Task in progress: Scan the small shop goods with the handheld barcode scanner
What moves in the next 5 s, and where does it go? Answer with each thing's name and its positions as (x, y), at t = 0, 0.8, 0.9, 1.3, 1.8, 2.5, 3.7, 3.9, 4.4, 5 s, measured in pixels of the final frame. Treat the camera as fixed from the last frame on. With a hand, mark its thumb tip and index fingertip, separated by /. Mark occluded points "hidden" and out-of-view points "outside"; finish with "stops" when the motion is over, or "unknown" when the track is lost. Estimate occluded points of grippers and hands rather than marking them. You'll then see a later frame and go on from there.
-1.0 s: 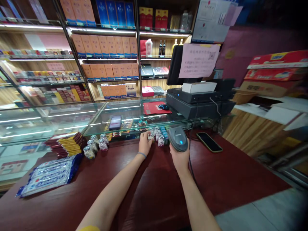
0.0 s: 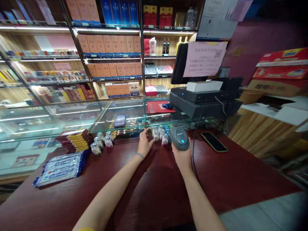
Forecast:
gray handheld barcode scanner: (180, 138) (155, 150) (154, 150) (154, 152) (140, 167) (145, 161) (180, 137) (181, 138) (180, 138) (166, 143)
small white gum bottle with green label: (96, 149) (94, 147) (96, 147) (97, 145) (115, 151) (111, 152) (156, 140) (157, 140) (157, 139) (154, 142)
left hand: (154, 140)/(149, 129) (100, 148)/(90, 140) (101, 149)/(93, 141) (102, 147)/(93, 140) (112, 153)/(113, 141) (112, 153)/(110, 142) (157, 145)/(157, 136) (158, 144)/(158, 136) (158, 146)/(156, 133) (119, 144)/(112, 137)
right hand: (171, 142)/(178, 139) (151, 156)/(156, 145) (151, 156)/(155, 146) (151, 158)/(155, 148) (147, 169)/(142, 157) (150, 165)/(146, 157) (172, 142)/(179, 138) (173, 142)/(180, 138) (172, 142)/(179, 138) (161, 148)/(166, 143)

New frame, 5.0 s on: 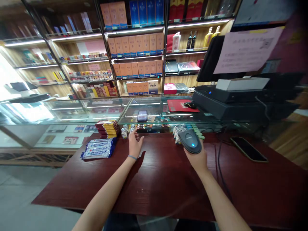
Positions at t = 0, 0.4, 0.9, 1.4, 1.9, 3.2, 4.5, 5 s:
gray handheld barcode scanner: (191, 141) (177, 147) (176, 148) (171, 151) (163, 160) (209, 137) (219, 138) (207, 138)
small white gum bottle with pink label: (132, 134) (132, 134) (132, 134) (137, 136) (140, 139) (170, 141) (191, 142) (191, 144)
left hand: (143, 137)/(137, 129) (136, 137)/(130, 128) (136, 138)/(133, 131) (135, 135)/(132, 129) (139, 137)/(137, 130) (172, 144)/(169, 136) (191, 147)/(191, 136) (156, 136)/(153, 129)
right hand: (184, 145)/(191, 141) (175, 151)/(179, 143) (174, 152)/(177, 145) (173, 155)/(174, 144) (170, 164)/(166, 157) (201, 141)/(208, 139) (209, 141)/(218, 136) (196, 142)/(204, 139)

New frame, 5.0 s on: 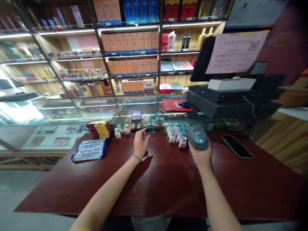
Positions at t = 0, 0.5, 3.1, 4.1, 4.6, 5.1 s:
gray handheld barcode scanner: (198, 137) (179, 140) hidden (212, 155) (207, 154) (174, 146)
small white gum bottle with pink label: (127, 130) (126, 130) (149, 139) (185, 148) stops
left hand: (149, 136)/(146, 129) (130, 133)/(124, 124) (150, 140)/(146, 133) (186, 152)/(188, 144) (180, 150)/(174, 138) (127, 135)/(122, 130)
right hand: (187, 141)/(195, 138) (173, 145)/(179, 139) unknown

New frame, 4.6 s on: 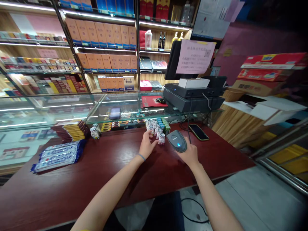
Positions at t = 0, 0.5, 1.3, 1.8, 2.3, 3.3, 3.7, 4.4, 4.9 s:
gray handheld barcode scanner: (177, 141) (151, 137) (131, 141) (130, 143) (129, 146) (164, 124) (172, 122) (166, 123) (139, 133)
small white gum bottle with green label: (95, 133) (101, 135) (95, 132) (106, 136) (105, 137) (141, 135) (152, 134) (151, 135) hidden
left hand: (157, 141)/(151, 131) (105, 133)/(99, 129) (98, 135)/(94, 130) (103, 135)/(104, 130) (102, 136)/(102, 129) (143, 137)/(139, 130) (152, 138)/(152, 132) (137, 133)/(132, 126) (102, 134)/(93, 127)
right hand: (176, 146)/(179, 140) (150, 143)/(151, 134) (132, 146)/(132, 140) unknown

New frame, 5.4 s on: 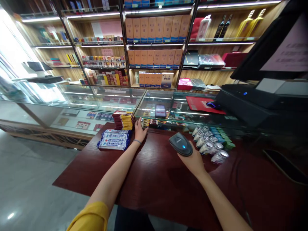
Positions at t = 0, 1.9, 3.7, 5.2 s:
gray handheld barcode scanner: (181, 144) (186, 151) (224, 143) (164, 135)
small white gum bottle with green label: (142, 124) (163, 138) hidden hidden
left hand: (147, 128)/(142, 118) (164, 137)/(160, 130) (166, 135)/(165, 129) (123, 123)/(129, 117)
right hand: (179, 151)/(182, 146) (189, 158)/(188, 150) (215, 149)/(219, 143) (163, 142)/(162, 133)

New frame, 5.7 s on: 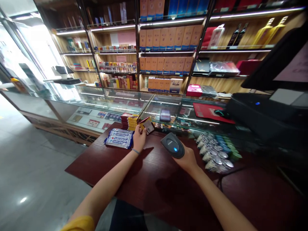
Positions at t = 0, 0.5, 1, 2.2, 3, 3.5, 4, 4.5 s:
gray handheld barcode scanner: (173, 145) (181, 151) (179, 152) (243, 137) (243, 138) (202, 143) (185, 145) (187, 146)
flat yellow and red box: (147, 126) (154, 135) (155, 134) (193, 144) (195, 140) (194, 140) stops
flat yellow and red box: (133, 118) (133, 118) (133, 118) (133, 118) (133, 118) (133, 118) (136, 118) (142, 121)
left hand: (146, 128)/(144, 126) (155, 136)/(152, 134) (154, 136)/(151, 133) (192, 149)/(195, 147) (194, 148)/(195, 142) (146, 122)/(149, 116) (137, 124)/(139, 118) (140, 125)/(143, 120)
right hand: (172, 152)/(171, 141) (182, 158)/(182, 149) (180, 160)/(181, 153) (228, 140)/(231, 151) (226, 140)/(228, 151) (193, 148)/(194, 151) (180, 151)/(181, 151) (181, 151)/(183, 147)

